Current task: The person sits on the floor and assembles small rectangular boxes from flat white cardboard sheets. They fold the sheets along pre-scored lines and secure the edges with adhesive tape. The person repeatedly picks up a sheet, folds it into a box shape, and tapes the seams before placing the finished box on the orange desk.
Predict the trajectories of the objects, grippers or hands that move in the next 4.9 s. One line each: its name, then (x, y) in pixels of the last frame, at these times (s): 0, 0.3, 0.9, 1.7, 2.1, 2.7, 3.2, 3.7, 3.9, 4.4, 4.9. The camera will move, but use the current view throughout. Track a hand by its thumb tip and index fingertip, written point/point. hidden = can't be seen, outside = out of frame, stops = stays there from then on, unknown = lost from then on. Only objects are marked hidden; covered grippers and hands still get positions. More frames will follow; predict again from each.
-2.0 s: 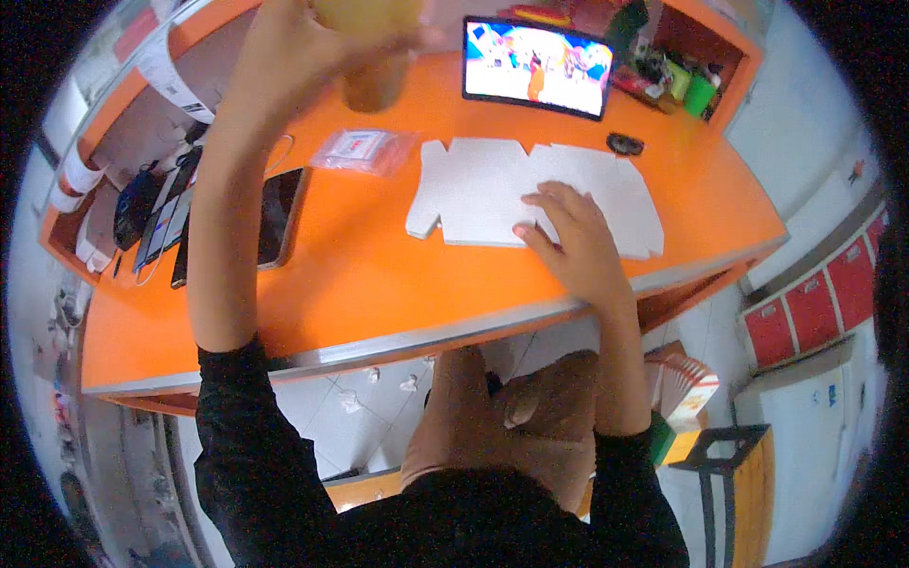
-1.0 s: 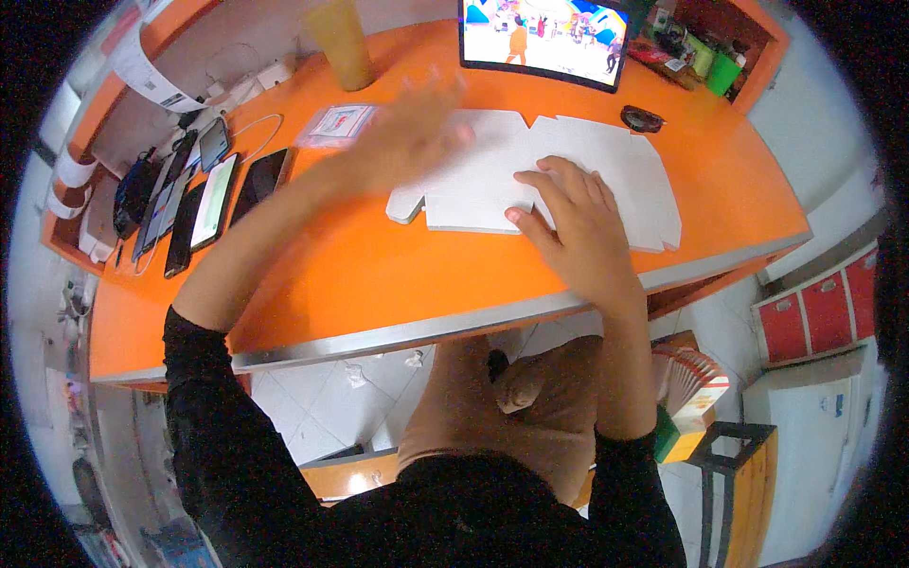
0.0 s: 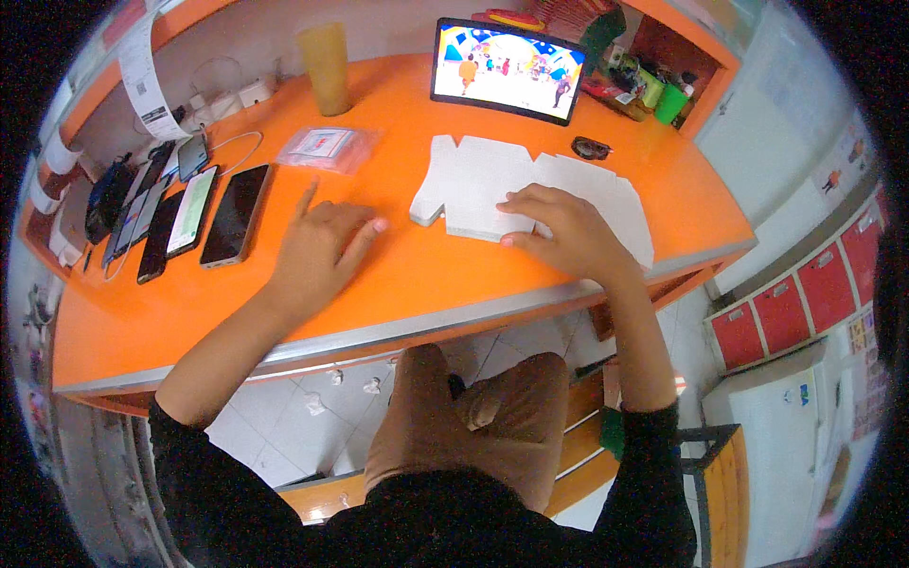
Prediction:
large stack of flat white box blanks: (528, 199) (531, 183) (530, 173) (560, 194) stops
small bunch of printed box blanks: hidden hidden hidden (544, 178) (549, 181) (552, 182) (554, 182) (571, 105) (714, 123) (607, 389) (506, 403)
left hand: (376, 231)/(369, 210) (375, 230)/(373, 197) (384, 202)/(364, 176) (379, 197)/(365, 159) (376, 200)/(362, 162) (375, 199)/(360, 164) (375, 197)/(361, 159) (391, 200)/(392, 165) (473, 396)/(501, 363) (549, 425)/(572, 426) (471, 370)/(473, 364)
right hand: (512, 240)/(510, 209) (515, 209)/(511, 196) (522, 206)/(503, 186) (588, 226)/(573, 206) (576, 226)/(568, 211) (569, 226)/(566, 210) (570, 223)/(564, 210) (633, 131)/(632, 112) (808, 143)/(802, 133) (614, 440)/(624, 422) (563, 446)/(547, 426)

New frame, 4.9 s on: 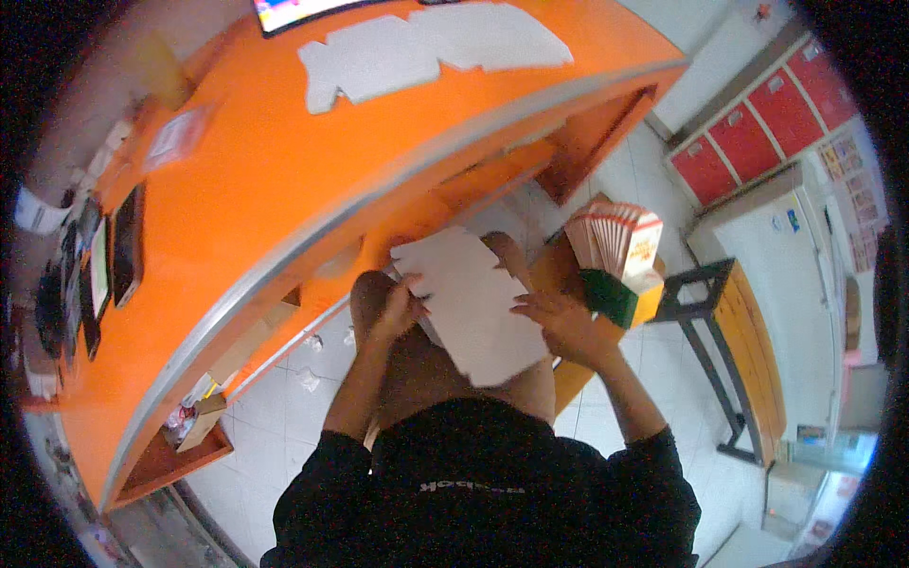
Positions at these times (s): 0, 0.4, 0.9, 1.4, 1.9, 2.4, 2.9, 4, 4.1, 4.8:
small bunch of printed box blanks: (469, 301) (479, 297) (493, 286) (503, 294) (510, 293) (511, 294) (512, 290) (518, 299) (516, 299) (520, 290)
nested stack of folded printed boxes: (618, 261) (618, 261) (618, 261) (619, 251) (611, 250) (608, 247) (601, 246) (609, 241) stops
left hand: (421, 281)/(423, 274) (443, 255)/(441, 258) (492, 379)/(480, 356) (482, 368)/(485, 353) (498, 374)/(499, 360) (502, 377)/(501, 361) (501, 375)/(503, 361) (467, 328)/(489, 314) (462, 329)/(487, 316) (495, 313)/(485, 292)
right hand: (545, 328)/(518, 311) (532, 363)/(521, 339) (530, 359)/(529, 352) (614, 301)/(641, 270) (617, 295)/(633, 253) (600, 286)/(628, 255) (599, 279)/(617, 248) (562, 356)/(551, 340) (566, 352)/(553, 335) (555, 313)/(558, 313)

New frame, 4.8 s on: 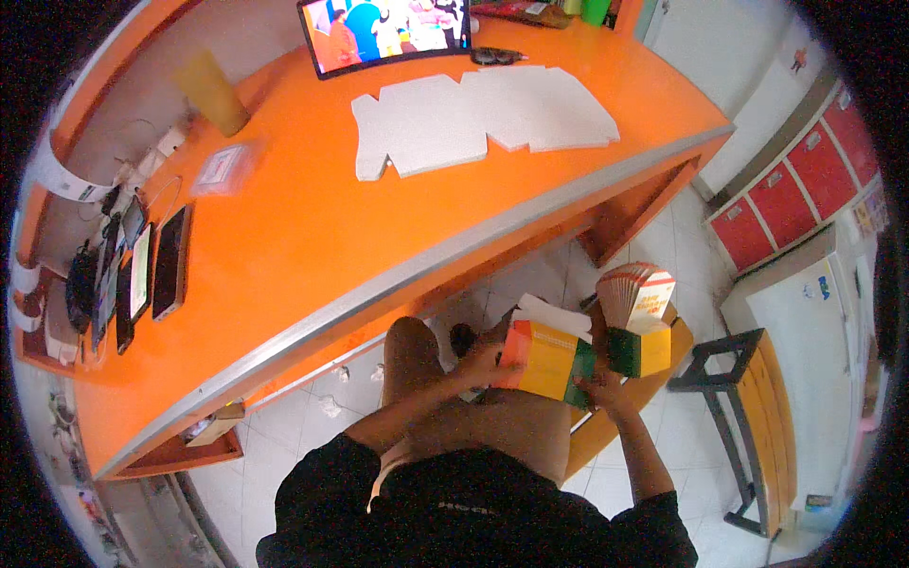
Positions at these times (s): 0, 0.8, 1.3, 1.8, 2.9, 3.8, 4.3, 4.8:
small bunch of printed box blanks: (545, 355) (560, 342) (510, 351) (535, 343) (546, 340) (541, 376) (543, 395) (534, 394)
left hand: (518, 375)/(512, 352) (517, 349)/(503, 327) (477, 360)/(466, 350) (523, 317)/(507, 291) (494, 354)/(466, 329) (490, 323)/(495, 314) (493, 352)/(503, 344) (489, 352)/(485, 355)
right hand: (576, 381)/(580, 379) (569, 378)/(583, 363) (536, 409)/(520, 382) (558, 431)/(549, 410) (511, 399)/(510, 386) (545, 356)/(549, 332) (562, 373)/(564, 357) (549, 393)/(545, 375)

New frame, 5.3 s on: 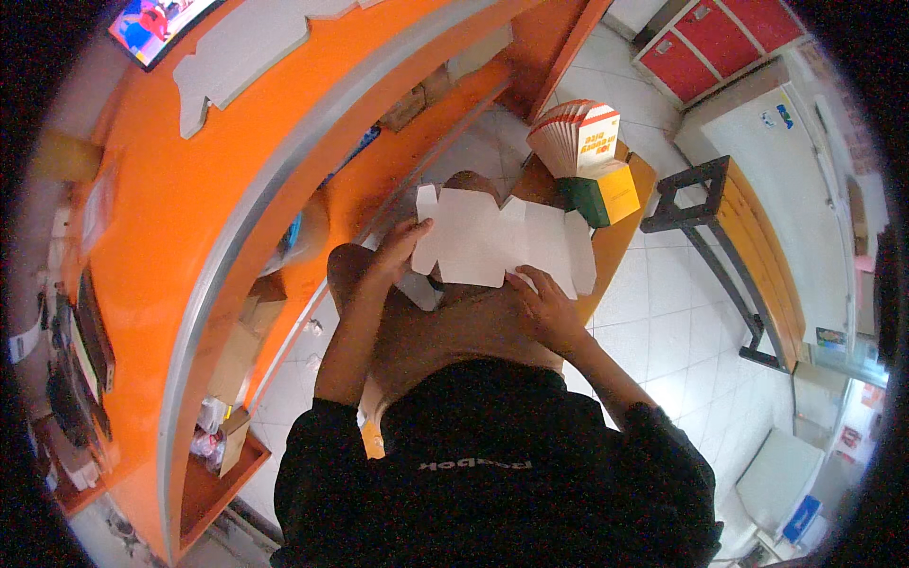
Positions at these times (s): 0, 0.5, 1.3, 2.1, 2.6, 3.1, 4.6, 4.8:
small bunch of printed box blanks: (501, 241) (497, 243) (509, 247) (525, 256) (522, 267) (525, 258) (461, 264) (461, 266)
left hand: (431, 222)/(438, 227) (432, 223)/(425, 217) (426, 262)/(439, 251) (439, 271)/(440, 257) (472, 316)/(481, 297) (487, 284)/(469, 277) (499, 295)/(487, 281) (496, 302)/(487, 289)
right hand: (526, 305)/(512, 276) (524, 271)/(514, 263) (531, 270)/(519, 270) (508, 220)/(511, 202) (502, 247)/(491, 229) (549, 257)/(526, 233) (512, 279)/(508, 271) (511, 236)/(510, 215)

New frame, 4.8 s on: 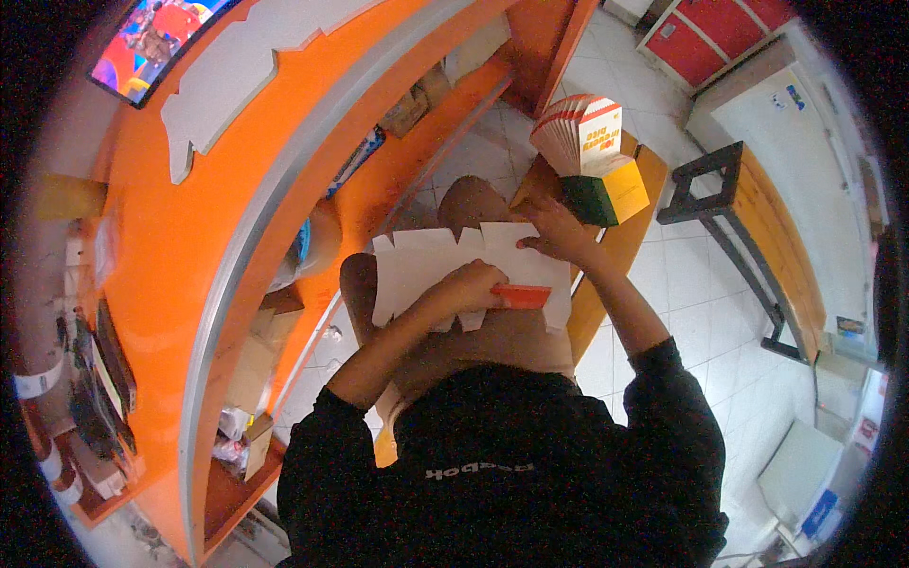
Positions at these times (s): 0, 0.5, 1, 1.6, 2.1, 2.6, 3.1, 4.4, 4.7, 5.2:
small bunch of printed box blanks: (469, 273) (468, 280) (468, 282) (460, 285) (471, 273) (469, 250) (479, 224) (497, 255) (502, 283) (533, 311)
left hand: (505, 308)/(496, 295) (507, 319)/(495, 305) (499, 324)/(495, 310) (467, 331)/(476, 314) (479, 309)/(477, 300) (481, 297)/(484, 287) (469, 266)/(474, 252) (470, 250)/(458, 231) (466, 259)/(455, 236) (495, 293)/(491, 265)
right hand: (518, 239)/(515, 218) (521, 274)/(509, 256) (543, 296)/(526, 272) (553, 292)/(552, 279) (555, 327)/(542, 301) (539, 305)/(541, 304) (551, 286)/(529, 271) (545, 290)/(557, 258) (545, 289)/(553, 260) (560, 279)/(561, 256)

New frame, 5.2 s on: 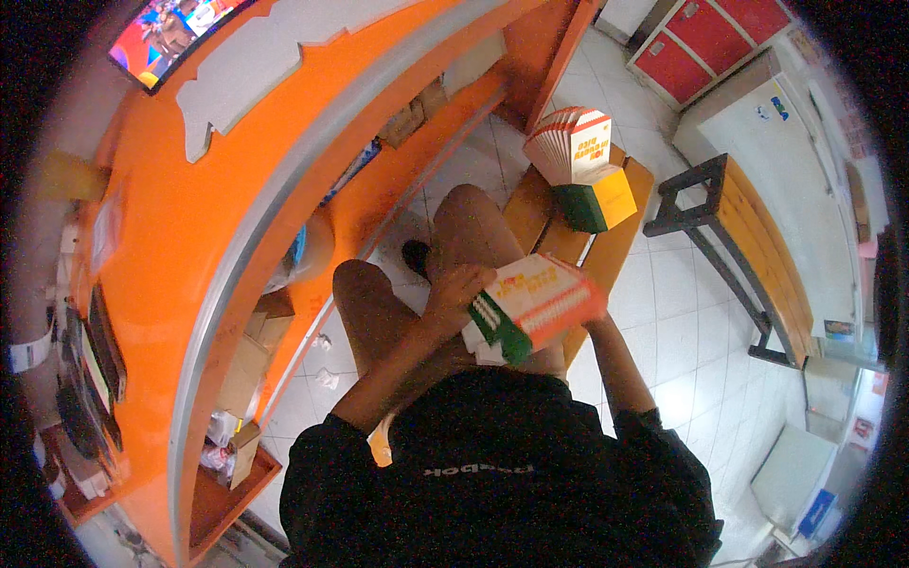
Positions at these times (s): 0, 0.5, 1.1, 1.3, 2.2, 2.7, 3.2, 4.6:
small bunch of printed box blanks: (525, 312) (511, 254) (545, 233) stops
printed cardboard food box: (537, 301) (559, 225) (459, 253) (444, 285) (413, 288) (515, 223) (537, 292) (445, 261)
left hand: (488, 296)/(485, 268) (509, 269)/(498, 248) (497, 261)/(485, 245) (497, 282)/(481, 266) (470, 290)/(445, 261) (429, 261)/(414, 219) (456, 263)/(448, 232) (367, 244)/(397, 227)
right hand: (551, 284)/(551, 262) (612, 253)/(620, 234) (551, 271)/(548, 255) (520, 272)/(520, 258) (486, 274)/(493, 258) (502, 245)/(523, 215) (499, 281)/(517, 260) (493, 295)/(477, 277)

